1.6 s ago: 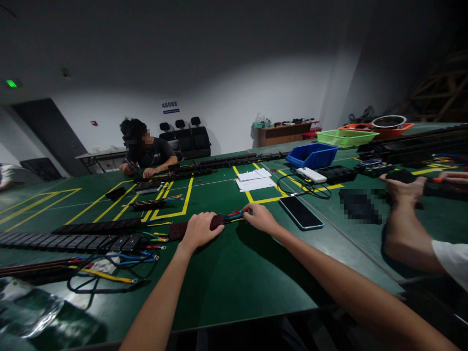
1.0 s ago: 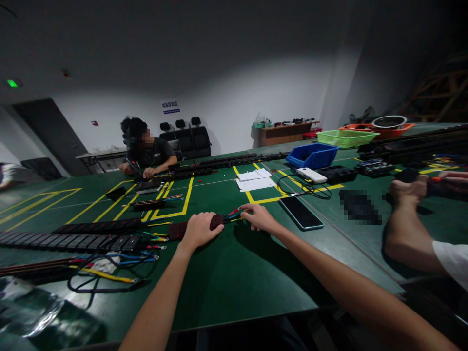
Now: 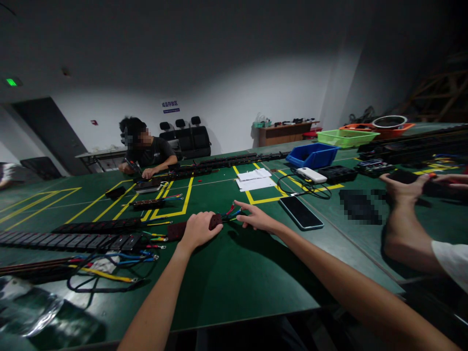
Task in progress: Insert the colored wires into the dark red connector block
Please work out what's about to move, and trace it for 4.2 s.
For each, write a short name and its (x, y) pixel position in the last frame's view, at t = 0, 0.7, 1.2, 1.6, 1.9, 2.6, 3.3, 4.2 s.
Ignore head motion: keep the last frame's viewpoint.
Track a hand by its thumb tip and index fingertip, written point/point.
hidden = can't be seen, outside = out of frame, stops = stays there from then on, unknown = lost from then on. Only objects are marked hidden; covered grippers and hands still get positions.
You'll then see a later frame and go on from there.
right hand: (237, 218)/(235, 201) (239, 219)/(235, 201) (241, 219)/(235, 203) (242, 218)/(238, 210) (244, 217)/(240, 216) (245, 215)/(241, 207) (247, 214)/(247, 217) (244, 214)/(240, 209)

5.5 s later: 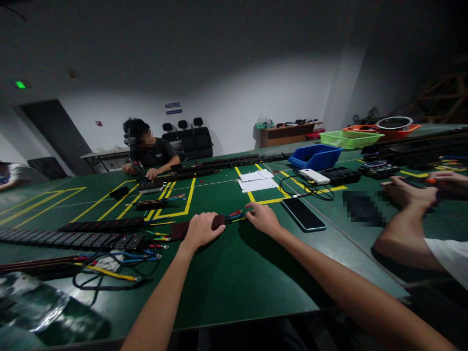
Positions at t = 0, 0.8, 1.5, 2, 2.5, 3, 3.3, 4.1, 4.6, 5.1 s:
right hand: (248, 213)/(246, 208) (250, 212)/(246, 207) (245, 220)/(241, 210) (246, 217)/(241, 208) (246, 216)/(245, 210) (244, 218)/(239, 206) (248, 215)/(247, 213) (249, 216)/(248, 217) stops

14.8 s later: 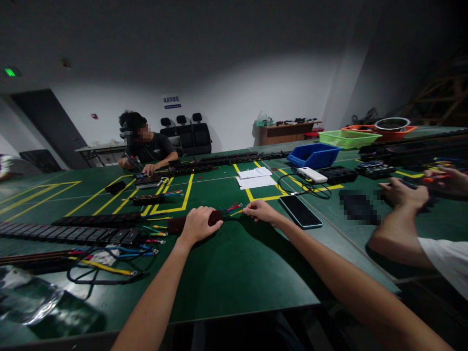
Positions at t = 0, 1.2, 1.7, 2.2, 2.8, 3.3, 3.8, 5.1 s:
bunch of colored wires: (233, 211) (232, 205) stops
left hand: (222, 221)/(216, 214) (221, 217)/(215, 210) (219, 214)/(213, 206) (218, 213)/(212, 205) (219, 214)/(212, 206) (219, 215)/(212, 208) (219, 215)/(213, 208) (222, 220)/(215, 205)
right hand: (241, 211)/(246, 214) (243, 203)/(243, 205) (243, 199)/(242, 199) stops

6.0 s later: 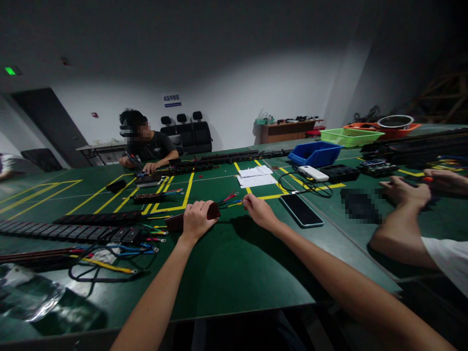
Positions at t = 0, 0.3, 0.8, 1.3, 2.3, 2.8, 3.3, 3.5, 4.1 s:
right hand: (244, 201)/(244, 205) (244, 201)/(243, 203) (244, 198)/(243, 197) (242, 199)/(242, 205) (242, 201)/(240, 200) (242, 204)/(238, 201) (243, 202)/(238, 200) (244, 203)/(239, 201) (244, 206)/(237, 196)

